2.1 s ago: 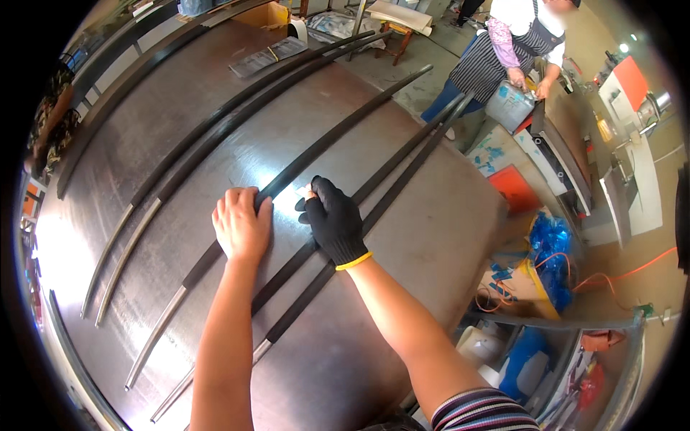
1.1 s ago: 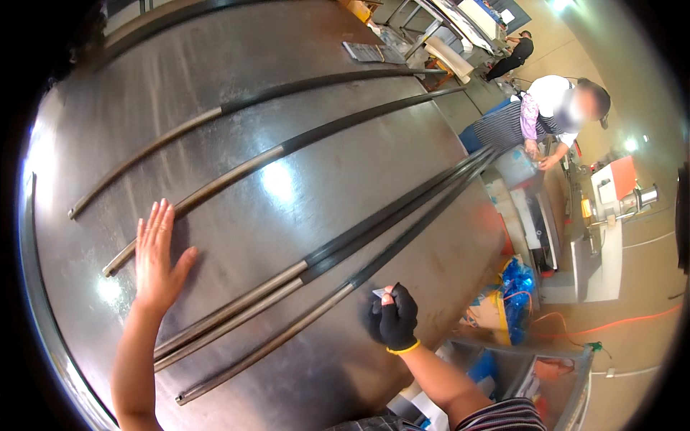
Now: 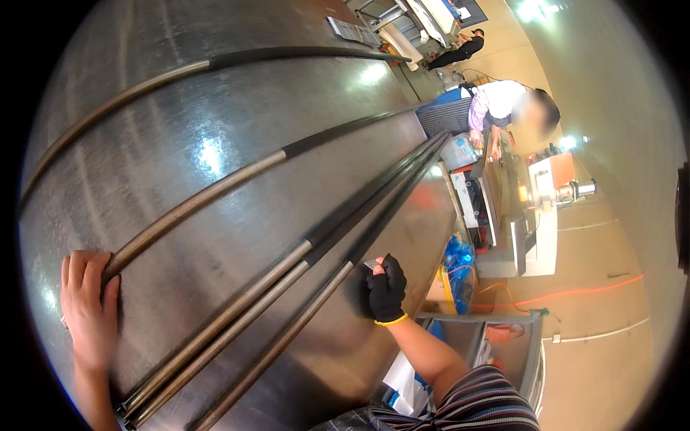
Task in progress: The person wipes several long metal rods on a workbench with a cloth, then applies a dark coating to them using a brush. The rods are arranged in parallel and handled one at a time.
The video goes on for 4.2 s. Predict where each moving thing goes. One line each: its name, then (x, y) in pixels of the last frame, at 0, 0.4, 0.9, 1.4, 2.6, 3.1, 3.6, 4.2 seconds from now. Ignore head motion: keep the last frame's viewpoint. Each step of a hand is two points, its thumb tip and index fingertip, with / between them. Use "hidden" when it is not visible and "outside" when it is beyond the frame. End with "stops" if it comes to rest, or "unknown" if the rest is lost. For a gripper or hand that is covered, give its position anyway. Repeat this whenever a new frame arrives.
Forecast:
long metal rod with black sleeve: (329, 135) (332, 135) (322, 133) (327, 138) (336, 156) (327, 156) (338, 159) (340, 159)
small flat metal blade: (370, 264) (372, 264) (382, 184) (388, 123) (384, 144) (384, 133) (397, 135) (402, 140)
left hand: (107, 282)/(99, 261) (108, 291)/(103, 265) (102, 290)/(96, 259) (104, 297)/(98, 271) (129, 325)/(127, 300) (128, 331)/(127, 307) (132, 329)/(128, 304) (131, 325)/(128, 301)
right hand: (376, 268)/(376, 263) (379, 265)/(378, 261) (379, 143)/(384, 143) (393, 126)/(393, 127) (390, 136)/(386, 139) (388, 136)/(391, 138) (396, 138)/(401, 139) (401, 142)/(401, 143)

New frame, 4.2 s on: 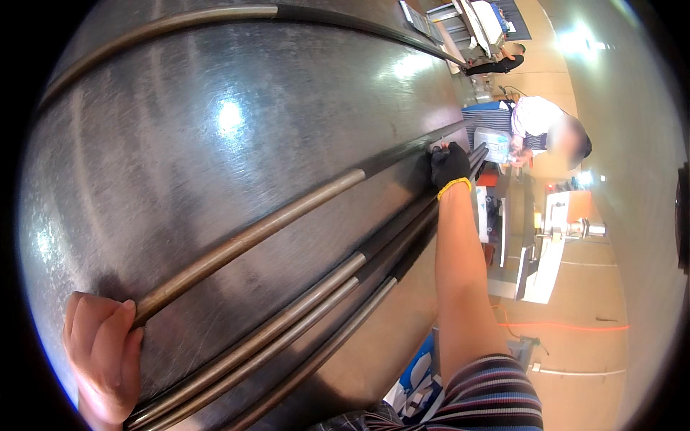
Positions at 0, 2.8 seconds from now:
small flat metal blade: (442, 144) (456, 122)
right hand: (440, 146)/(441, 147) (459, 124)/(455, 124)

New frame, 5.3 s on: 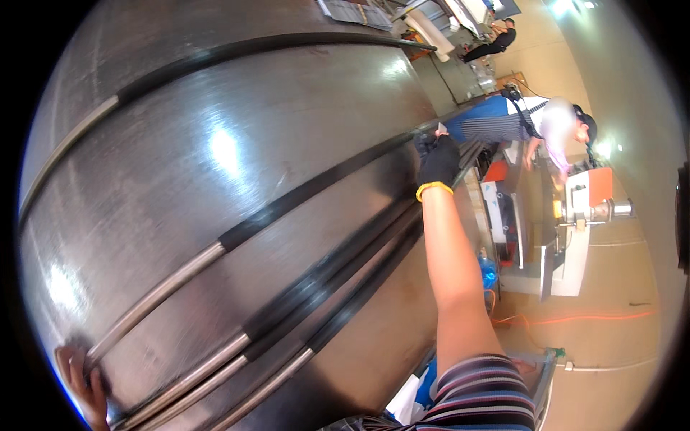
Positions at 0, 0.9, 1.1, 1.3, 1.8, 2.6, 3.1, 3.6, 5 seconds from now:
long metal rod with black sleeve: (307, 191) (317, 270) stops
long metal rod with black sleeve: (216, 55) (222, 61) (234, 83) (243, 112) (259, 179) (257, 182) (256, 172) (267, 189) (277, 207)
small flat metal blade: (441, 127) (355, 348) (356, 350) (360, 352) (363, 353) (357, 357) stops
right hand: (439, 130)/(435, 129) (365, 353)/(360, 353) (366, 352)/(360, 353) (366, 347)/(362, 349) (375, 340)/(372, 337) stops

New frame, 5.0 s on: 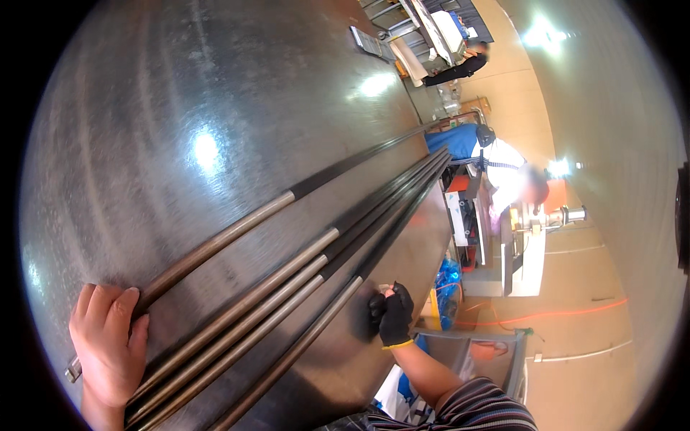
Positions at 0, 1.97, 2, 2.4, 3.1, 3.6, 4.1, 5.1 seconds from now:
long metal rod with black sleeve: (381, 246) (381, 246) (381, 246) (381, 246) (379, 250) (383, 262) (366, 306) (364, 303)
long metal rod with black sleeve: (332, 171) (312, 175) stops
small flat metal blade: (383, 288) (273, 326) (267, 340) (236, 412) hidden hidden hidden hidden
left hand: (135, 323)/(129, 298) (314, 379)/(294, 366) (318, 379)/(301, 369) outside (155, 419)/(145, 413) outside outside (91, 395)/(95, 405)
right hand: (388, 291)/(385, 289) (329, 340)/(328, 349) (326, 354)/(326, 362) (363, 305)/(358, 294) (379, 230)/(381, 217) (385, 240)/(389, 228) (375, 285)/(372, 269) (359, 235)/(378, 200)

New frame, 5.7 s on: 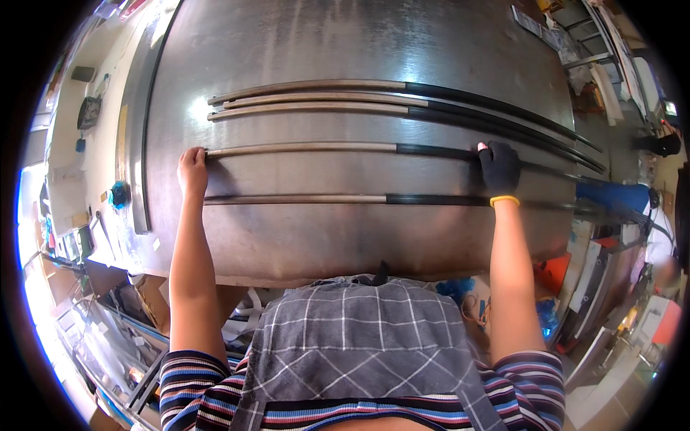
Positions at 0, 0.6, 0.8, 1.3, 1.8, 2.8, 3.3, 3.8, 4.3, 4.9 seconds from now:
long metal rod with black sleeve: (444, 152) (437, 184) (434, 186) stops
long metal rod with black sleeve: (455, 119) (455, 119) (455, 119) (455, 119) (450, 127) (437, 161) (434, 175) (434, 182) stops
long metal rod with black sleeve: (468, 113) (468, 113) (468, 113) (468, 113) (468, 113) (468, 113) (468, 113) (468, 113) (464, 121) (445, 151)
left hand: (200, 150)/(201, 149) (196, 180)/(197, 180) (195, 182)/(195, 183) (198, 164)/(195, 160) (214, 120)/(210, 123) (198, 152)/(197, 152) (195, 172)/(196, 173) (206, 141)/(204, 136) (230, 109)/(225, 110) (203, 143)/(203, 143)
right hand: (481, 146)/(489, 152) (477, 175)/(482, 179) (475, 175)/(479, 181) (483, 170)/(490, 165) (475, 150)/(490, 128) (467, 155)/(479, 161) (461, 165)/(474, 173) (476, 149)/(493, 131) (478, 135)/(492, 117) (461, 153)/(473, 148)

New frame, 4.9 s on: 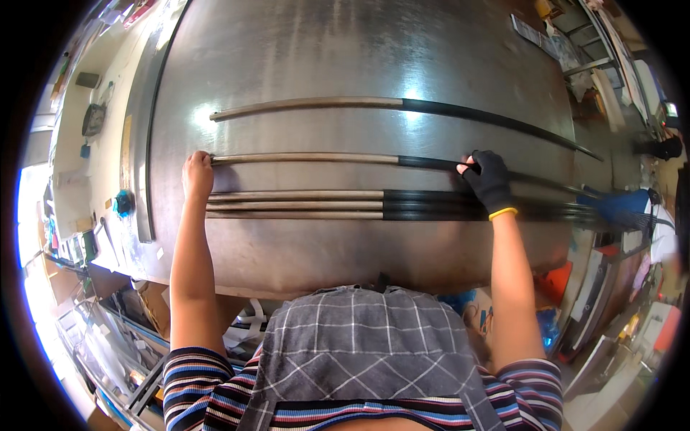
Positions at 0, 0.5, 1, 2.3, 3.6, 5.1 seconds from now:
long metal rod with black sleeve: (444, 165) (436, 183) (434, 197) stops
long metal rod with black sleeve: (451, 110) (451, 110) (451, 110) (434, 172) (428, 202) (428, 202)
left hand: (206, 156)/(206, 156) (199, 179)/(198, 181) (214, 126)/(208, 123) (198, 165)/(199, 164) (243, 221)/(225, 204) (139, 231)/(162, 232)
right hand: (460, 168)/(472, 162) (449, 183)/(460, 178) (459, 131)/(475, 107) (453, 175)/(466, 173) (439, 243)/(459, 233) (219, 253)/(229, 254)

